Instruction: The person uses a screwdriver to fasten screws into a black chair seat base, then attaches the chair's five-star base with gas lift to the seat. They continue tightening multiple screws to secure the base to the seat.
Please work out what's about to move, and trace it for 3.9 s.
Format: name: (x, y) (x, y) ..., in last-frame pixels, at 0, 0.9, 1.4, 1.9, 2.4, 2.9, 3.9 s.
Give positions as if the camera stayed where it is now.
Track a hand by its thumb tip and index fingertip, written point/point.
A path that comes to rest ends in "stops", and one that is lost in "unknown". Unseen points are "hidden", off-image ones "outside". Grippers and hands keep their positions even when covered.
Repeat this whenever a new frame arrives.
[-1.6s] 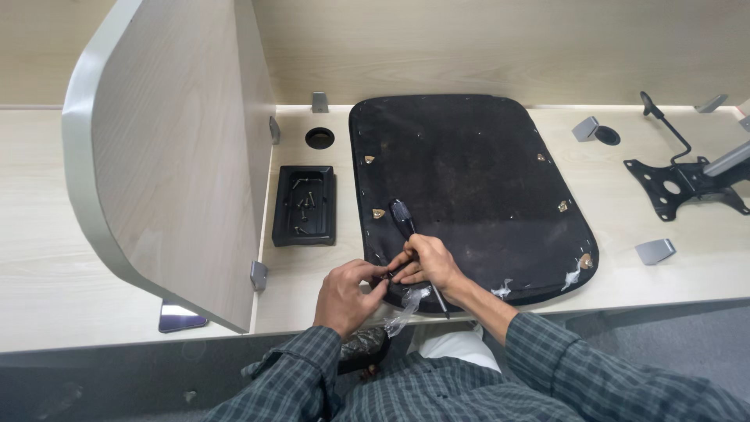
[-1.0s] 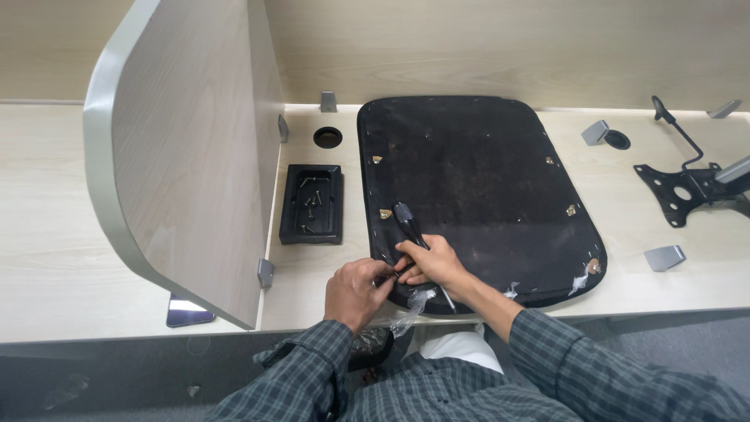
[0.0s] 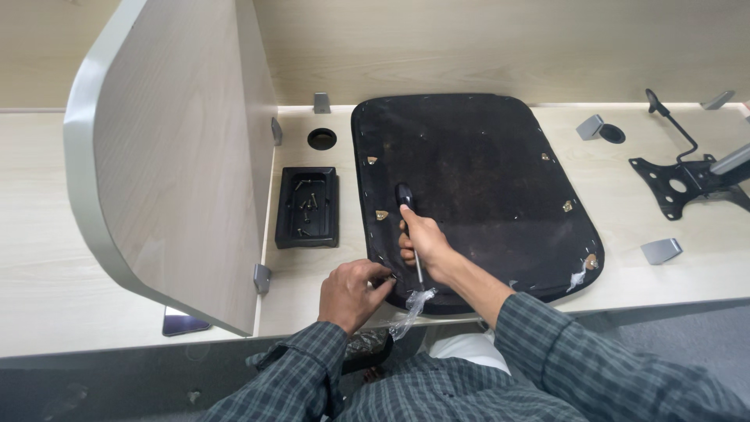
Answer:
black-handled screwdriver: (412, 236) (410, 216) (407, 221) (401, 234) (400, 224) (398, 227) (392, 252)
right hand: (403, 205)/(402, 227) (395, 225)/(398, 215) (395, 238)/(399, 230) (388, 254)/(379, 233) (395, 242)/(385, 226) (391, 248)/(380, 229) (372, 263)/(386, 252)

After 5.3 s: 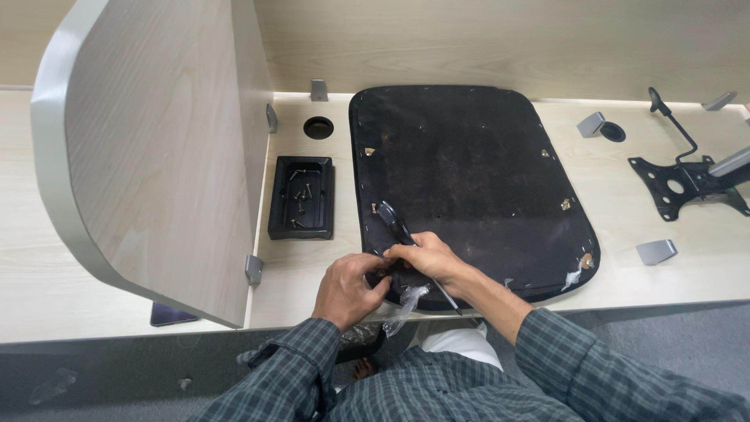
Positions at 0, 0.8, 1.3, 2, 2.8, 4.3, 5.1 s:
black-handled screwdriver: (414, 251) (415, 254) (416, 254) (416, 254) (423, 197) (394, 221) (389, 216)
left hand: (387, 280)/(385, 267) (387, 277)/(381, 262) (389, 280)/(387, 250) (388, 278)/(388, 257) (390, 274)/(386, 255) (387, 272)/(382, 266) (387, 273)/(382, 267)
right hand: (389, 253)/(392, 262) (394, 269)/(405, 267) (395, 266)/(402, 269) (396, 266)/(405, 268) (412, 199)/(409, 202) (382, 239)/(381, 224) (381, 239)/(380, 223)

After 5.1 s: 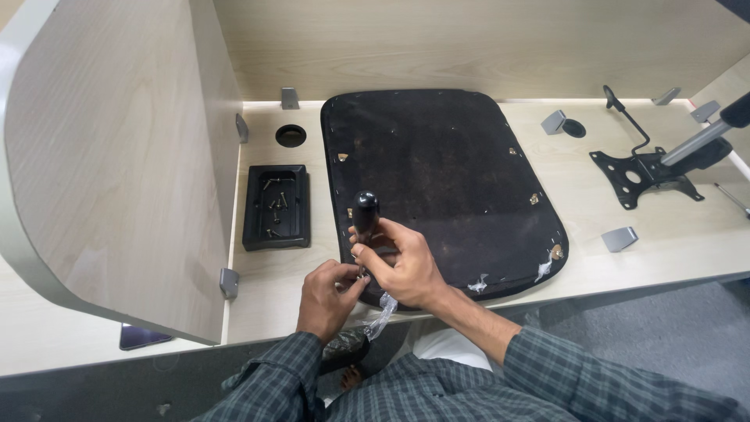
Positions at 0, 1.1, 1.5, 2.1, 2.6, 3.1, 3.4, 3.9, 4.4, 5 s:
black-handled screwdriver: (364, 226) (400, 261) (399, 263) (399, 265) (400, 261) stops
left hand: (365, 282)/(360, 276) (364, 288)/(367, 274) (364, 294)/(355, 285) (367, 293)/(360, 280) (363, 291)/(366, 272) (361, 290)/(369, 273) (368, 283)/(350, 285) (358, 274)/(345, 289) (366, 287)/(367, 278) (368, 283)/(360, 270)
right hand: (357, 250)/(356, 233) (372, 263)/(374, 271) (370, 268)/(382, 272) (372, 269)/(376, 275) (380, 246)/(378, 263) (373, 255)/(376, 267) (375, 250)/(373, 266) stops

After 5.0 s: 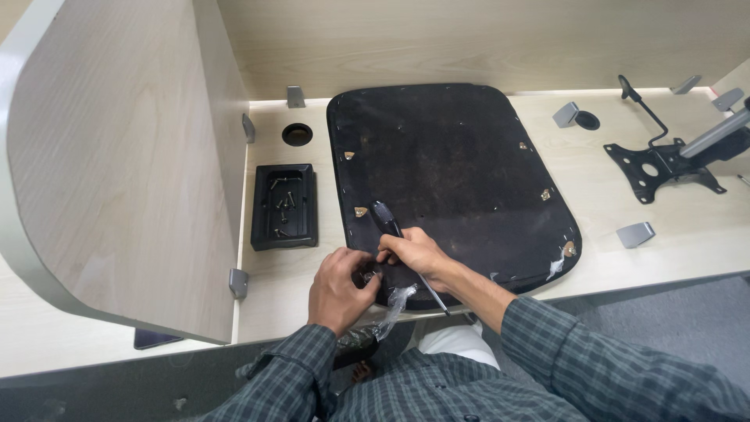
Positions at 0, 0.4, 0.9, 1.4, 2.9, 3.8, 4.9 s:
black-handled screwdriver: (408, 253) (407, 254) (406, 253) (414, 215) (391, 242) (383, 227) (378, 194)
right hand: (382, 244)/(381, 258) (381, 244)/(381, 257) (379, 252)/(382, 261) (401, 201)/(397, 209) (373, 262)/(368, 250) (361, 259)/(366, 245) (374, 214)/(374, 206)

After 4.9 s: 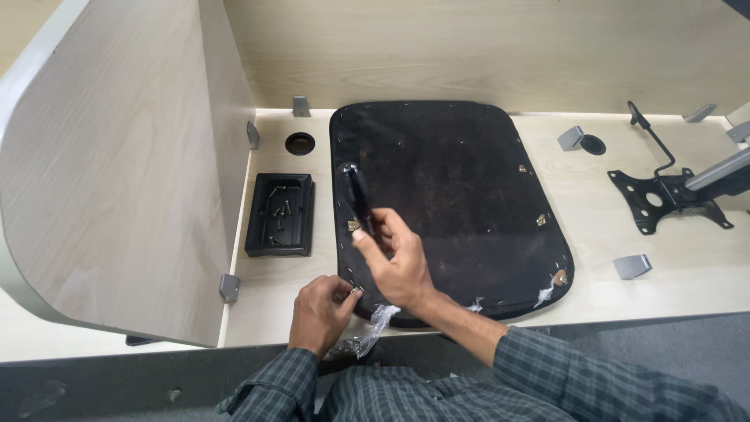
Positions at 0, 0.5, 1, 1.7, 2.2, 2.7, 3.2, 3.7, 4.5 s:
black-handled screwdriver: (364, 217) (385, 273) (388, 277) (386, 278) (387, 277) (375, 240) (359, 252) (352, 257) (326, 275)
left hand: (357, 293)/(348, 294) (358, 295)/(346, 302) (356, 305)/(351, 306) (355, 307)/(365, 296) (354, 308)/(353, 302) (359, 308)/(351, 302) (353, 308)/(351, 301) (353, 308)/(352, 302) (350, 310)/(345, 297)
right hand: (359, 237)/(360, 228) (365, 281)/(370, 288) (368, 287)/(371, 296) (366, 288)/(371, 295) (365, 287)/(369, 294) (357, 242)/(360, 254) (343, 263)/(348, 276) (343, 273)/(340, 274) (343, 292)/(324, 272)

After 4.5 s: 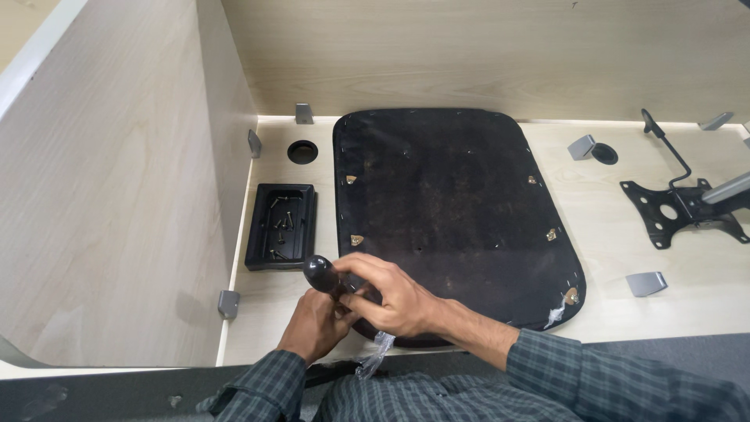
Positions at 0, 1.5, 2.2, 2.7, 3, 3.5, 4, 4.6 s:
black-handled screwdriver: (330, 281) (366, 277) (368, 280) (350, 281) (372, 262) (445, 224) (421, 236) (427, 229)
left hand: (354, 316)/(349, 302) (357, 314)/(347, 310) (355, 314)/(347, 309) (360, 313)/(357, 302) (362, 306)/(357, 297) (377, 277)/(373, 277) (309, 223)/(297, 212) (292, 215)/(282, 204)
right hand: (348, 299)/(329, 278) (338, 297)/(352, 282) (337, 303)/(360, 287) (335, 303)/(348, 298) (342, 279)/(359, 275) (423, 210)/(421, 224) (400, 233)/(402, 242) (407, 225)/(408, 234)

